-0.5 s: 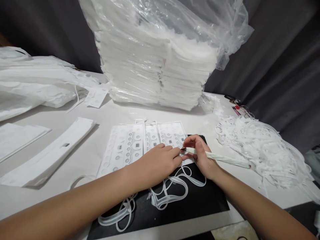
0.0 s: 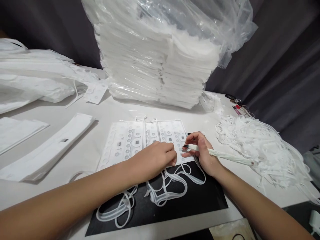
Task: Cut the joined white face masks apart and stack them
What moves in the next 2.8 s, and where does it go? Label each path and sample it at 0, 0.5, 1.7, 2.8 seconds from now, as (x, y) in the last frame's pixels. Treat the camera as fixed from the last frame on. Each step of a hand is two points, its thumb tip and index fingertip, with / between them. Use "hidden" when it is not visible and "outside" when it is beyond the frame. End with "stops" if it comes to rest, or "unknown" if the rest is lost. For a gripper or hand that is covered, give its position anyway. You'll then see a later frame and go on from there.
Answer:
white pen-shaped craft knife: (220, 155) (237, 158) (231, 157) (223, 156)
left hand: (170, 158)/(171, 164) (168, 160)/(172, 166) (167, 161)/(171, 165) (171, 165)/(171, 169)
right hand: (200, 137)/(188, 141) (216, 135)/(198, 141) (210, 137)/(195, 144) (196, 142)/(190, 154)

